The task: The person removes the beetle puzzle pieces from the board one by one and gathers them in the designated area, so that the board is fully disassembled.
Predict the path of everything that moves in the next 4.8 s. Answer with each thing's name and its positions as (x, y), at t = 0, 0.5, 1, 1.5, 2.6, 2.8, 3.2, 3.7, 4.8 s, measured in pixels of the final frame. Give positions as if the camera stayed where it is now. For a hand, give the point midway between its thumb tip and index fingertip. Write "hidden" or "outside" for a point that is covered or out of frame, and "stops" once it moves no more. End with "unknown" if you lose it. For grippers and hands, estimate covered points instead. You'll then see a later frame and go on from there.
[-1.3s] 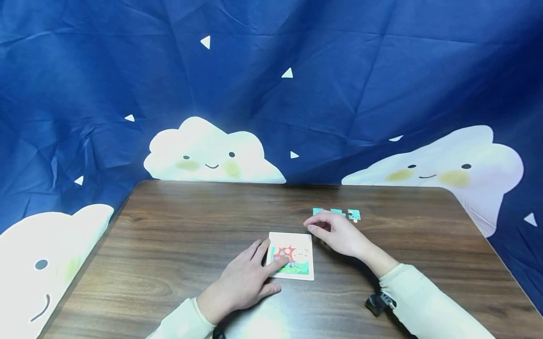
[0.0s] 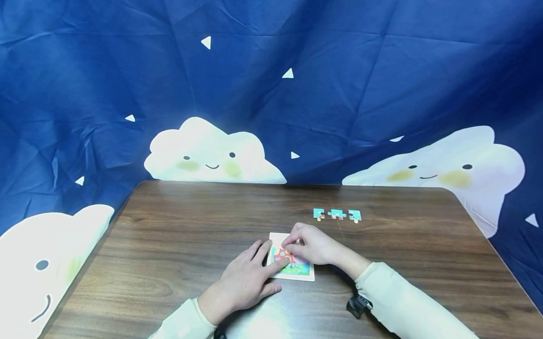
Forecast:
teal and red puzzle piece: (279, 252) (279, 252) (279, 253) (280, 253) (284, 247) (288, 243) (297, 238) (308, 232) (320, 227)
right hand: (290, 247) (288, 248) (288, 248) (289, 250) (294, 241) (299, 238) (308, 234) (318, 228) (330, 225)

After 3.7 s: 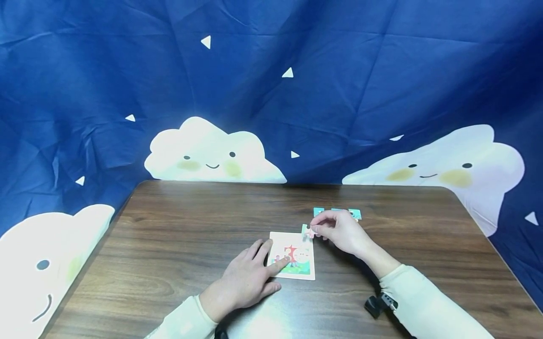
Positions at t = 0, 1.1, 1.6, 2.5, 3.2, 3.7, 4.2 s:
teal and red puzzle piece: (308, 232) (320, 227) stops
right hand: (318, 227) (330, 224) (329, 225) (329, 230) (322, 229) (309, 236) (299, 242)

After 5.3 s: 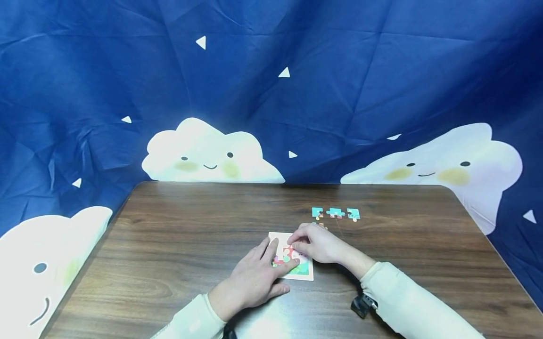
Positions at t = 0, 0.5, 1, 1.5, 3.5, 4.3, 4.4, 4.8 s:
red spotted puzzle piece: (288, 252) (289, 252) (290, 252) (287, 251) (334, 231) (339, 228) stops
right hand: (297, 245) (297, 245) (297, 245) (293, 244) (338, 220) (343, 219) stops

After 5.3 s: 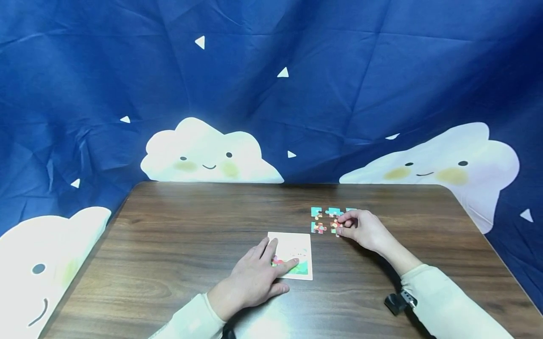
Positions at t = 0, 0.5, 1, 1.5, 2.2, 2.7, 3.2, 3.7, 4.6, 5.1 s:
pale pink beetle face puzzle piece: (300, 254) (300, 254) (300, 254) (300, 254) (300, 254) (300, 254) (300, 254) (300, 254) (300, 251) (309, 247)
right hand: (343, 227) (343, 229) (340, 226) (320, 237) (305, 249) (305, 249) (305, 249) (306, 249) (306, 247) (315, 240)

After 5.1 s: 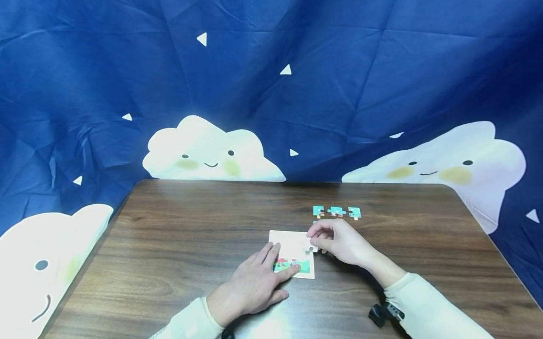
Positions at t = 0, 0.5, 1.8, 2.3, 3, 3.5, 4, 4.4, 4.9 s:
pale pink beetle face puzzle piece: (311, 246) (324, 240) (355, 228) stops
right hand: (317, 239) (330, 235) (361, 224) (361, 223) (363, 227) (365, 229) (365, 229) (364, 228) (348, 231)

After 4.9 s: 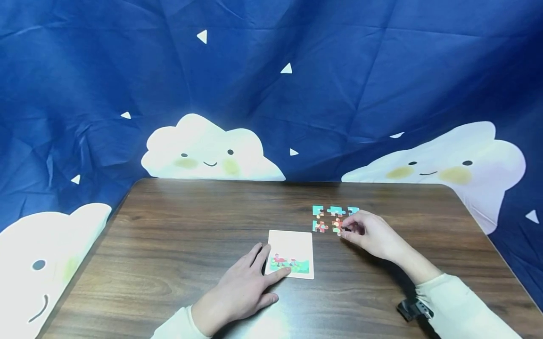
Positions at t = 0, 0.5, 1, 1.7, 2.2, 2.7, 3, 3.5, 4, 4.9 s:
green and red corner puzzle piece: (277, 264) (277, 264) (277, 264) (277, 264) (277, 264) (278, 263) (278, 263) (282, 257) (299, 248) (322, 243)
right hand: (348, 231) (319, 241) (297, 248) (287, 252) (286, 252) (285, 254) (285, 256) (289, 248) (304, 239) (328, 235)

